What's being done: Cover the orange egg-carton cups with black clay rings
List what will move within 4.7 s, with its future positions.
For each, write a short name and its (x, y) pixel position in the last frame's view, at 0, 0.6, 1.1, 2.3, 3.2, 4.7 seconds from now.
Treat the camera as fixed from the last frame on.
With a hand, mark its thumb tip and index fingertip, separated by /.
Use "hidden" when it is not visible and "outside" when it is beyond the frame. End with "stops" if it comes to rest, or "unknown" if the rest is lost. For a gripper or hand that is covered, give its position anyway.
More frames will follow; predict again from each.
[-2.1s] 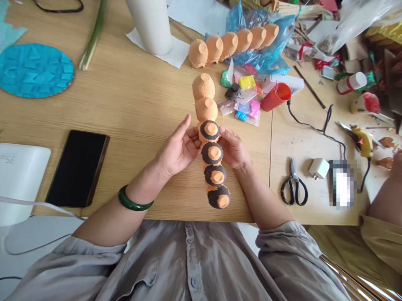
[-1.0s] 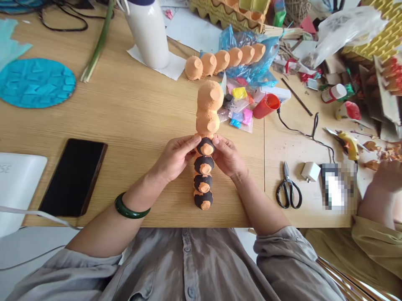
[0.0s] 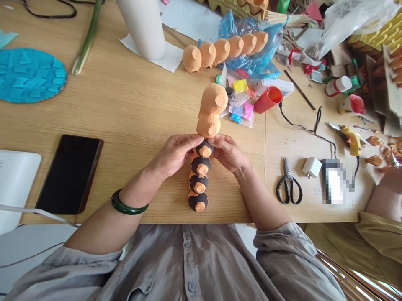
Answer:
orange egg-carton strip with black clay rings: (204, 148) (201, 148) (197, 146) (204, 140) (197, 144) (195, 144)
left hand: (207, 135)/(204, 148) (202, 131)/(200, 143) (194, 118)/(197, 139) (197, 123)/(199, 134) (195, 126)/(194, 128) (199, 122)/(199, 131)
right hand: (204, 139)/(205, 142) (205, 133)/(202, 141) (204, 144)/(203, 143) (213, 132)/(208, 133) (202, 140)/(201, 133) (207, 132)/(206, 134)

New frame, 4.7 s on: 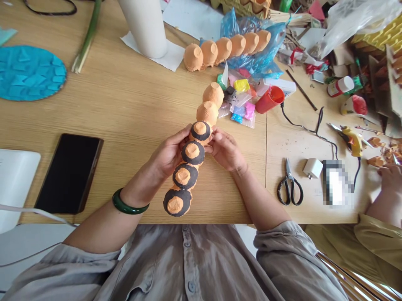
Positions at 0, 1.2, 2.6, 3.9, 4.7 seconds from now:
orange egg-carton strip with black clay rings: (197, 144) (198, 141) (195, 146) (186, 155) (186, 155)
small clear bag of black clay: (229, 94) (229, 94) (229, 94) hidden (193, 130)
left hand: (200, 122)/(201, 130) (195, 120)/(193, 127) (190, 126)/(180, 141) (187, 121)/(191, 128) (197, 119)/(189, 109)
right hand: (208, 132)/(207, 134) (212, 124)/(207, 125) (206, 145)/(197, 131) unknown

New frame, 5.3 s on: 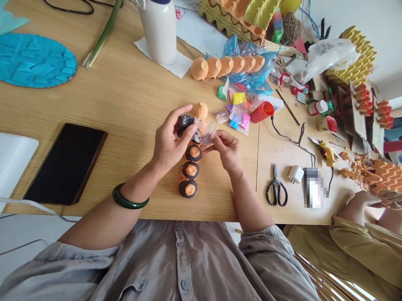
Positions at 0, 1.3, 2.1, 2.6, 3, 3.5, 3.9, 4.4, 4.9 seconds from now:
small clear bag of black clay: (195, 129) (207, 135) (197, 137) (193, 136) (193, 140) (195, 142) (194, 137) (190, 135) (190, 134)
left hand: (198, 124)/(189, 104) (206, 139)/(205, 136) (192, 120)/(194, 126) (189, 118)/(189, 110) (186, 119)/(189, 113) (192, 122)/(197, 121) (186, 118)/(192, 118) (183, 116)/(189, 117) (179, 116)/(187, 117)
right hand: (211, 133)/(207, 139) (214, 133)/(206, 131) (206, 135)/(202, 138) (196, 145)/(189, 139) (187, 150)/(184, 145) (188, 150)/(186, 147) (192, 146)/(190, 142) (194, 142)/(196, 144) (201, 138)/(199, 138)

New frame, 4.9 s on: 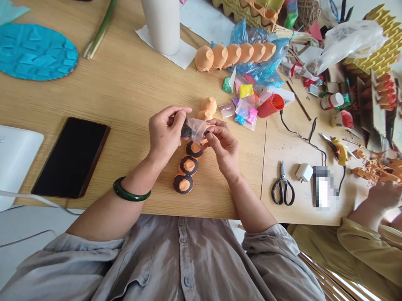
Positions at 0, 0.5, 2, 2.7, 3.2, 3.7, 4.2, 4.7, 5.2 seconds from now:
small clear bag of black clay: (193, 129) (190, 124) (198, 129) (200, 128) (200, 125) (235, 101) (231, 99) stops
small pinch of black clay: hidden hidden hidden hidden hidden hidden (227, 122) (220, 132) (219, 138)
left hand: (183, 110)/(191, 111) (180, 103)/(186, 109) (190, 112)/(195, 112) (189, 115)/(194, 114) (187, 108)/(191, 109) (188, 109)/(188, 99) (191, 113)/(195, 107) (190, 116)/(196, 114) (215, 136)/(217, 130)
right hand: (206, 133)/(203, 133) (216, 124)/(212, 129) (207, 126)/(213, 144) (207, 130)/(210, 146) (210, 131)/(208, 145) (240, 96)/(239, 107) (228, 123)/(231, 120) (221, 127)/(219, 134) (222, 128)/(216, 147)

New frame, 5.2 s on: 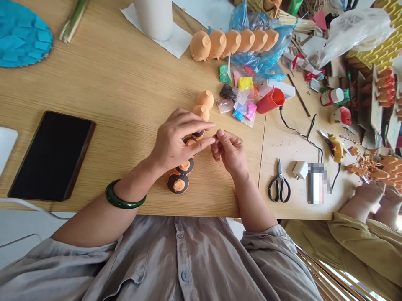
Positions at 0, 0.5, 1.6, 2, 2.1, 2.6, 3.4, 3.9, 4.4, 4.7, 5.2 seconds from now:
small pinch of black clay: (215, 136) (213, 136) (212, 137) (211, 138) (211, 138) (209, 129) (212, 131) (214, 131) (216, 132) (216, 132) hidden
left hand: (212, 134)/(214, 127) (213, 134)/(211, 138) (214, 138)/(215, 136) (213, 139)/(216, 138) (213, 139)/(216, 138) (206, 121)/(206, 119) (212, 131)/(212, 126) (209, 129)/(211, 130) (205, 122)/(208, 115) (200, 118)/(204, 115) (187, 108)/(181, 111)
right hand: (219, 125)/(213, 145) (217, 128)/(212, 146) (215, 132)/(212, 143) (214, 133)/(211, 144) (214, 133)/(211, 145) (218, 128)/(211, 137) (222, 130)/(214, 134) (219, 130)/(214, 133) (219, 130)/(213, 128) (216, 131)/(212, 129) (220, 125)/(217, 137)

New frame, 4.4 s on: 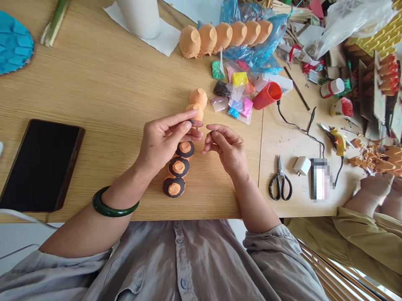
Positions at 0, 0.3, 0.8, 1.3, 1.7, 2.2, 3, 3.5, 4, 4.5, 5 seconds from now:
orange egg-carton strip with black clay rings: (187, 144) (187, 144) (187, 144) (184, 139) (196, 132) (201, 128) (199, 123) (198, 124) (197, 122) (205, 133) (206, 134)
left hand: (197, 122)/(200, 114) (191, 118)/(195, 114) (177, 108)/(172, 112) (180, 126)/(183, 128) (196, 128)/(194, 129) (203, 128)/(199, 135) (209, 129)/(202, 139) (205, 133)/(200, 141) (203, 125)/(199, 135) (205, 126)/(198, 139) (205, 132)/(201, 139)
right hand: (212, 129)/(207, 127) (208, 131)/(205, 129) (212, 124)/(211, 137) (205, 129)/(203, 141) (216, 123)/(211, 137) (217, 131)/(213, 130) (209, 135)/(203, 135) (206, 136)/(200, 137) (215, 138)/(198, 129) (211, 126)/(204, 122) (211, 126)/(203, 126)

